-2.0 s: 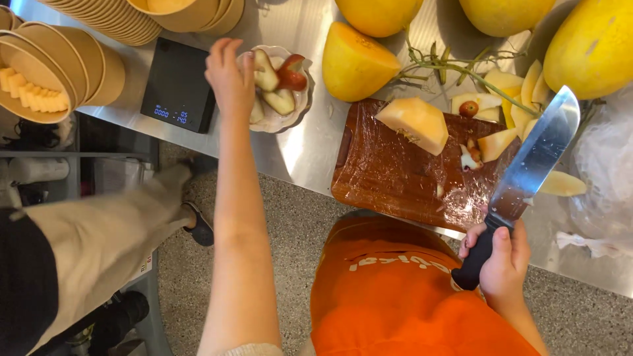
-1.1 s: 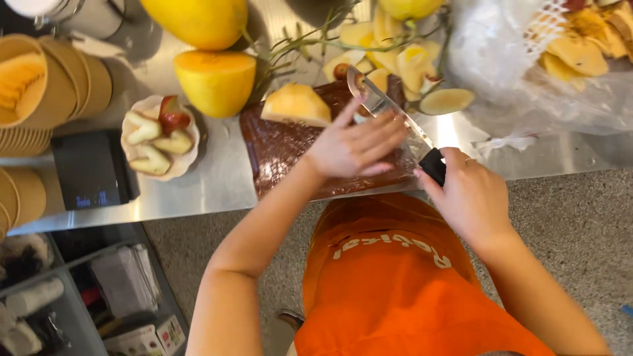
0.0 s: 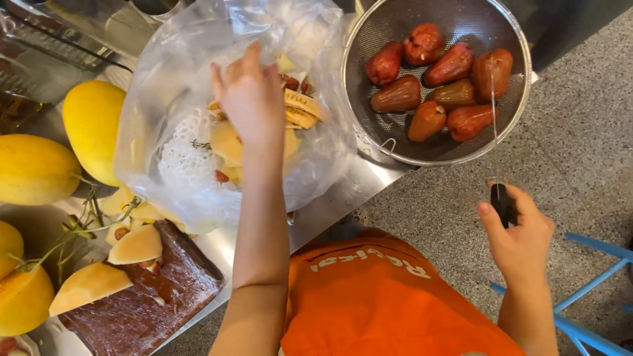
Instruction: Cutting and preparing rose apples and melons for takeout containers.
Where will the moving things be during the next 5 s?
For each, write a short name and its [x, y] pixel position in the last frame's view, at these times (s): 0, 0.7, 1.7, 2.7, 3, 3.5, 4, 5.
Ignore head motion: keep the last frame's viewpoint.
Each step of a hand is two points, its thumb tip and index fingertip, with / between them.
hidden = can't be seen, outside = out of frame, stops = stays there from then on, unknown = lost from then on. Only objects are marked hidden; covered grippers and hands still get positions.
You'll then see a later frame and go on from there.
large knife with black handle: [497, 143] [498, 149] [200, 266] [200, 277] [223, 264] [191, 275] [184, 284] [199, 282]
red rose apple, whole then a half: [397, 96] [391, 87] [165, 293] [157, 307] [139, 320] [149, 298] [157, 292] [155, 291]
left hand: [274, 68]/[259, 42] [399, 106]/[392, 48] [187, 294]/[153, 290] [180, 303]/[148, 306] [161, 314]/[123, 315] [185, 294]/[132, 294] [190, 288]/[144, 300] [190, 288]/[148, 303]
right hand: [482, 203]/[497, 186] [481, 197]/[484, 181] [235, 287]/[220, 264] [230, 289]/[221, 275] [253, 277]/[243, 261] [223, 296]/[220, 278] [217, 301]/[217, 286] [218, 294]/[232, 280]

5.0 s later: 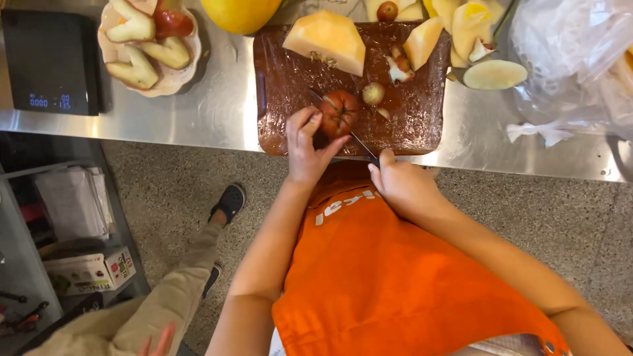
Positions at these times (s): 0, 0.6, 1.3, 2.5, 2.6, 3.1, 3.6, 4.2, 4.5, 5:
large knife with black handle: [356, 138] [374, 122] [477, 125] outside outside outside outside outside outside outside
red rose apple, whole then a half: [336, 114] [307, 134] [319, 104] outside outside outside outside outside outside outside
left hand: [349, 138]/[320, 118] [316, 142]/[298, 111] [323, 108]/[311, 89] outside outside outside outside outside outside outside
right hand: [372, 166]/[389, 165] [398, 167]/[410, 162] [469, 168]/[463, 167] outside outside outside outside outside outside outside

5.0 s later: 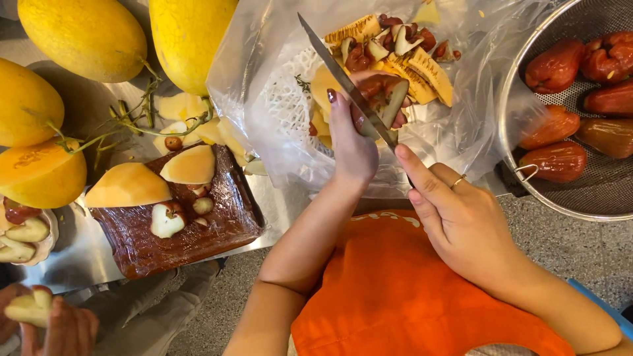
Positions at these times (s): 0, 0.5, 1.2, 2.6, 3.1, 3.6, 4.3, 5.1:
large knife with black handle: [371, 117] [377, 121] [373, 110] [423, 111] [412, 112] [415, 119] [389, 122] [422, 109]
red rose apple, whole then a half: [380, 103] [381, 105] [379, 108] [366, 107] [373, 107] [393, 125] [354, 127] [369, 112]
left hand: [332, 90]/[382, 75] [339, 95]/[376, 80] [346, 106]/[375, 88] [330, 98]/[372, 85] [347, 104]/[376, 96] [376, 119]/[392, 115] [349, 120]/[367, 116] [373, 96]/[375, 114]
right hand: [411, 193]/[398, 147] [415, 192]/[401, 146] [398, 171]/[391, 130] [450, 161]/[442, 102] [441, 159]/[429, 100] [437, 170]/[433, 111] [400, 165]/[405, 113] [433, 148]/[443, 94]

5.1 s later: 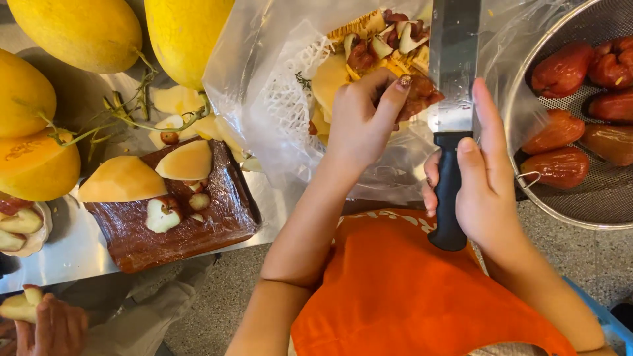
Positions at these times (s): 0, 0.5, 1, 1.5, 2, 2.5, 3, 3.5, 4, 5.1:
large knife with black handle: [454, 99] [424, 95] [466, 94] [518, 92] [274, 157] [265, 185] [257, 189] [211, 223] [364, 176] [431, 136]
red rose apple, whole then a half: [413, 97] [415, 96] [404, 97] [325, 135] [165, 234] [100, 221] [114, 223] stops
rose apple half: [163, 215] [163, 215] [163, 215] [163, 215] [163, 215] [163, 215] [181, 210] [177, 220] [274, 171] [392, 101]
left hand: [403, 82]/[400, 101] [412, 83]/[394, 101] [414, 81]/[399, 102] [273, 112]/[339, 96] [132, 242]/[151, 219] [108, 206]/[111, 206] [191, 208]/[167, 200] [173, 225]/[161, 207] [234, 148]/[277, 132] [375, 94]/[400, 93]
right hand: [464, 141]/[478, 84] [443, 133]/[448, 81] [494, 121]/[483, 68] [497, 149]/[479, 130] [285, 208]/[278, 194] [266, 219]/[269, 211] [266, 230]/[264, 207] [233, 256]/[222, 215] [377, 239]/[391, 183] [436, 194]/[450, 135]

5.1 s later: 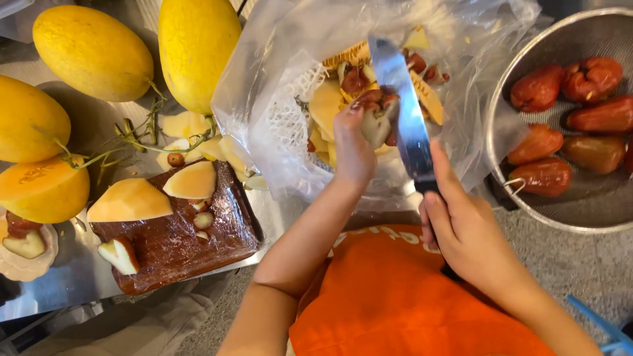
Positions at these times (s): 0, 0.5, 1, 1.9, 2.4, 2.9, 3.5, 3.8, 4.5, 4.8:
large knife with black handle: [413, 143] [401, 140] [452, 132] [383, 150] [369, 125] [401, 129] [399, 127] [408, 132] [398, 120] [405, 124]
rose apple half: [376, 116] [377, 115] [370, 118] [359, 109] [358, 109] [385, 116] [389, 113] [393, 117] [394, 113] [398, 113]
left hand: [359, 111]/[384, 109] [358, 107]/[389, 97] [329, 101]/[376, 96] [326, 97]/[366, 90] [325, 100]/[360, 90] [375, 122]/[369, 100] [366, 96]/[389, 118] [381, 105]/[390, 124] [371, 99]/[400, 109] [375, 100]/[391, 125]
right hand: [425, 199]/[431, 141] [411, 189]/[418, 133] [470, 187]/[491, 123] [412, 209]/[404, 158] [402, 198]/[395, 144] [426, 195]/[425, 133] [414, 182]/[415, 132] [427, 177]/[422, 131] [419, 176]/[419, 123] [432, 179]/[432, 122]

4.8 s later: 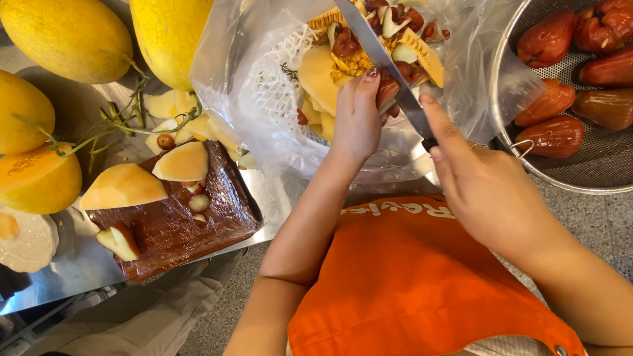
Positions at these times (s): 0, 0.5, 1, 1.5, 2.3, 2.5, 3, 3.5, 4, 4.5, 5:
large knife with black handle: [405, 99] [450, 102] [437, 106] [410, 121] [412, 114] [414, 117] [443, 89] [405, 89] [402, 102] [400, 96] [417, 102]
rose apple half: [398, 85] [379, 93] [374, 97] [383, 92] [398, 82] [394, 83] [388, 80] [385, 81] [389, 81] [401, 79] [410, 77]
left hand: [372, 71]/[392, 98] [345, 78]/[401, 75] [344, 84]/[394, 80] [357, 79]/[392, 80] [376, 68]/[394, 94] [372, 72]/[389, 101] [361, 64]/[397, 83] [361, 63]/[392, 89] [344, 72]/[391, 58] [386, 64]/[398, 89] [401, 80]/[410, 70]
right hand: [436, 159]/[436, 95] [476, 148]/[470, 80] [461, 153]/[455, 90] [423, 166]/[418, 107] [430, 147]/[426, 96] [436, 143]/[426, 94] [462, 143]/[468, 73] [425, 153]/[425, 81] [419, 164]/[420, 97] [418, 151]/[420, 88] [433, 152]/[433, 88]

